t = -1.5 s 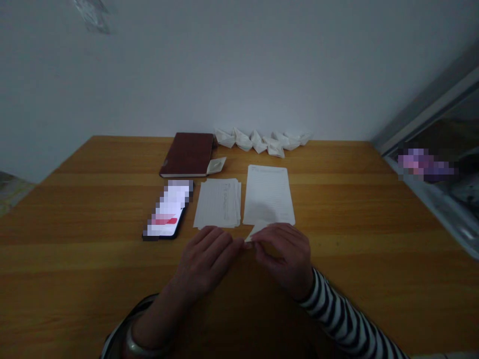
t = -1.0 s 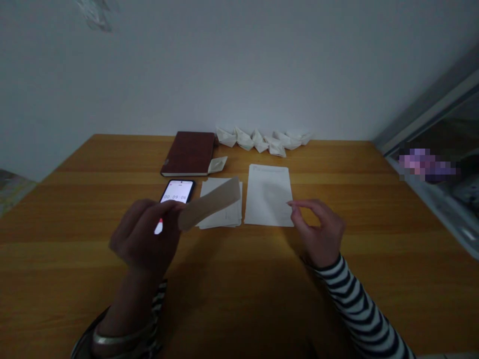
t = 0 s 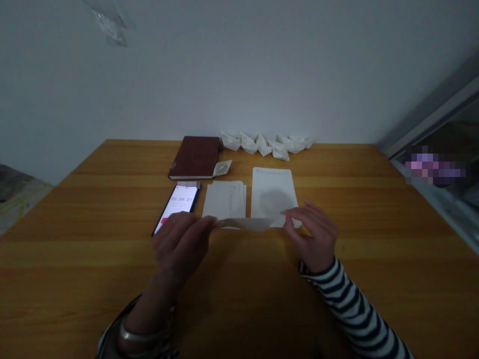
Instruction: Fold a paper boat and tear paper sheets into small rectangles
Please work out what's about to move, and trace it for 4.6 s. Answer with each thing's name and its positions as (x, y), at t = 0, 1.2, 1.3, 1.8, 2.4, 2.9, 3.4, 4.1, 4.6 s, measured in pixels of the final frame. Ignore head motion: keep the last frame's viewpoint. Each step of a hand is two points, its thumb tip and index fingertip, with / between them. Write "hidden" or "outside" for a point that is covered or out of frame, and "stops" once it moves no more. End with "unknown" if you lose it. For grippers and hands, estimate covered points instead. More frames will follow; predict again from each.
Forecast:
white lined paper sheet: (251, 223) (260, 257) (260, 256) (259, 258) (227, 196) (250, 222) (253, 241) (254, 233) (264, 258)
left hand: (211, 219)/(211, 223) (250, 241)/(254, 240) (249, 241)/(253, 240) (249, 240)/(251, 241) (189, 203)/(191, 205) (267, 252)/(255, 249) (267, 254)/(251, 242) (243, 228)/(233, 212) (240, 252)/(249, 233)
right hand: (291, 218)/(286, 217) (260, 238)/(255, 239) (260, 238)/(255, 239) (263, 241)/(258, 243) (273, 222)/(269, 210) (256, 236)/(254, 216) (256, 243)/(259, 209) (268, 230)/(275, 202) (287, 243)/(289, 213)

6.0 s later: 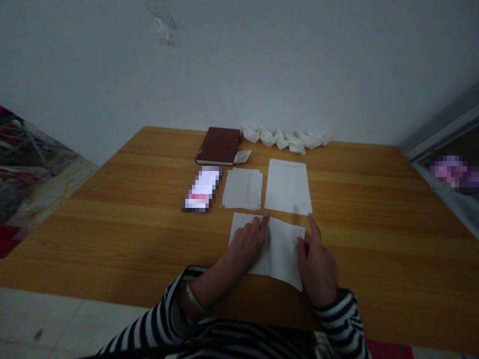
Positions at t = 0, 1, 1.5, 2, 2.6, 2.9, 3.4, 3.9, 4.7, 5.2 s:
white lined paper sheet: (269, 247) (269, 247) (255, 244) (252, 243) (249, 243) (236, 188) hidden hidden hidden hidden
white paper half-sheet: hidden hidden (362, 264) (249, 243) (249, 242) (236, 188) (231, 184) stops
white lined paper sheet: (288, 185) (288, 185) (288, 185) (288, 185) (288, 185) (288, 185) (287, 185) (289, 185) (288, 187) (280, 202)
left hand: (256, 232)/(266, 215) (261, 241)/(266, 219) (262, 240)/(266, 218) (226, 222)/(228, 214) (242, 236)/(244, 222) (225, 185)/(225, 174) (265, 199)/(272, 187) (276, 207)/(280, 196) (279, 211)/(281, 196) unknown
right hand: (301, 238)/(310, 218) (300, 251)/(299, 234) (377, 264)/(389, 247) (267, 238)/(267, 220) (264, 238)/(267, 218) (286, 227)/(285, 210) (287, 196)/(287, 184) (314, 185)/(310, 184) (307, 188)/(307, 203) (308, 194)/(297, 195)

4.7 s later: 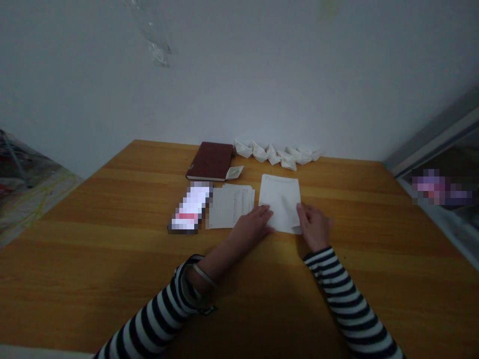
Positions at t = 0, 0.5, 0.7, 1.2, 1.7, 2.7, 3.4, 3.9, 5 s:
white lined paper sheet: (281, 203) (271, 222) (251, 221) (255, 231) (264, 215) (265, 223) (265, 223) (266, 224) (267, 228)
right hand: (299, 206)/(300, 221) (299, 216)/(289, 216) (287, 218)/(281, 203) (274, 237)/(271, 232) (280, 222)/(278, 234) (284, 227)/(280, 243) (283, 227)/(280, 242) (287, 224)/(289, 237) (291, 218)/(292, 215)

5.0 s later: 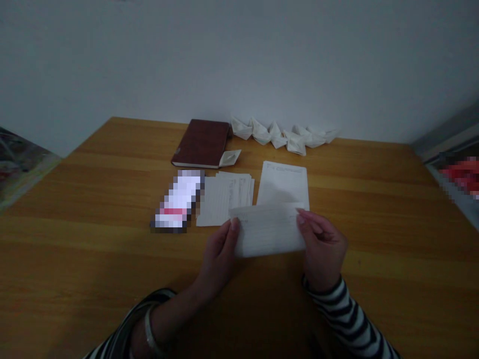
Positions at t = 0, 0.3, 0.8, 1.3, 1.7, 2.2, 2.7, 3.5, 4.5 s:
white lined paper sheet: (268, 230) (263, 225) (260, 221) (254, 216) (253, 216) (257, 219) (272, 247) (269, 274) (265, 262)
left hand: (238, 224)/(241, 242) (235, 216)/(235, 234) (229, 212)/(230, 233) (223, 209)/(224, 229) (223, 208)/(223, 228) (224, 208)/(221, 232) (240, 222)/(237, 248) (258, 241)/(256, 263) (253, 237)/(244, 247)
right hand: (298, 219)/(300, 214) (290, 221)/(288, 211) (290, 227)/(293, 200) (284, 234)/(284, 214) (285, 242)/(281, 210) (291, 231)/(293, 195) (294, 229)/(287, 214) (274, 242)/(261, 219) (278, 233)/(278, 214)

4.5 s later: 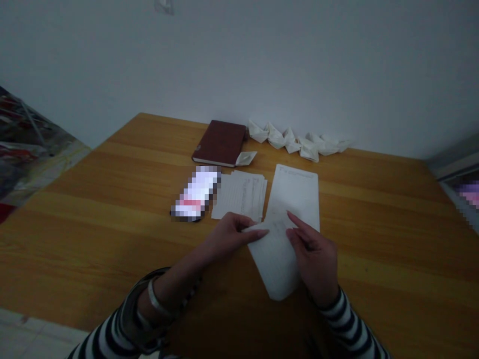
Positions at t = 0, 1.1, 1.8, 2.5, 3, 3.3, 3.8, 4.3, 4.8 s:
white lined paper sheet: (276, 256) (271, 237) (260, 212) (267, 208) (262, 211) (263, 248) (294, 237) (277, 231) (274, 239)
left hand: (266, 232)/(256, 242) (257, 214)/(258, 229) (255, 210)/(254, 208) (261, 218)/(258, 229) (249, 208)/(244, 218) (255, 225)/(249, 238) (244, 215)/(245, 223) (259, 234)/(264, 230) (260, 246)/(269, 240)
right hand: (290, 231)/(290, 214) (290, 224)/(287, 212) (284, 227)/(282, 213) (288, 228)/(286, 216) (280, 232)/(275, 223) (280, 239)/(292, 207) (312, 221)/(308, 229) (293, 233)/(290, 224) (290, 245)/(283, 243)

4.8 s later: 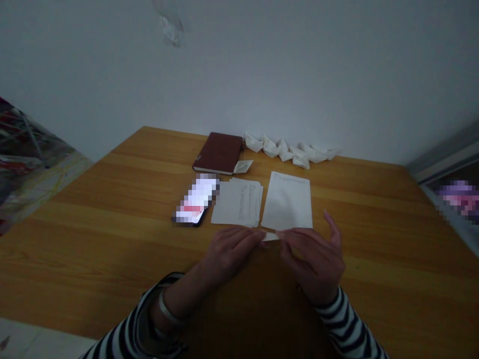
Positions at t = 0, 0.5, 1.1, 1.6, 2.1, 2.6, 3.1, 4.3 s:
white lined paper sheet: (270, 237) (264, 199) (265, 260) (267, 261) (269, 232) (264, 220) (273, 255) (282, 214)
left hand: (258, 244)/(265, 238) (244, 223)/(253, 212) (267, 237)/(270, 219) (258, 236)/(268, 234) (247, 223)/(253, 219) (271, 263)/(287, 255) (264, 235)/(271, 229) (273, 258)/(286, 253)
right hand: (285, 242)/(278, 240) (309, 220)/(302, 215) (278, 241)/(272, 248) (275, 239)/(270, 236) (294, 232)/(292, 232) (281, 229)/(277, 236) (286, 237)/(272, 231) (282, 228)/(278, 240)

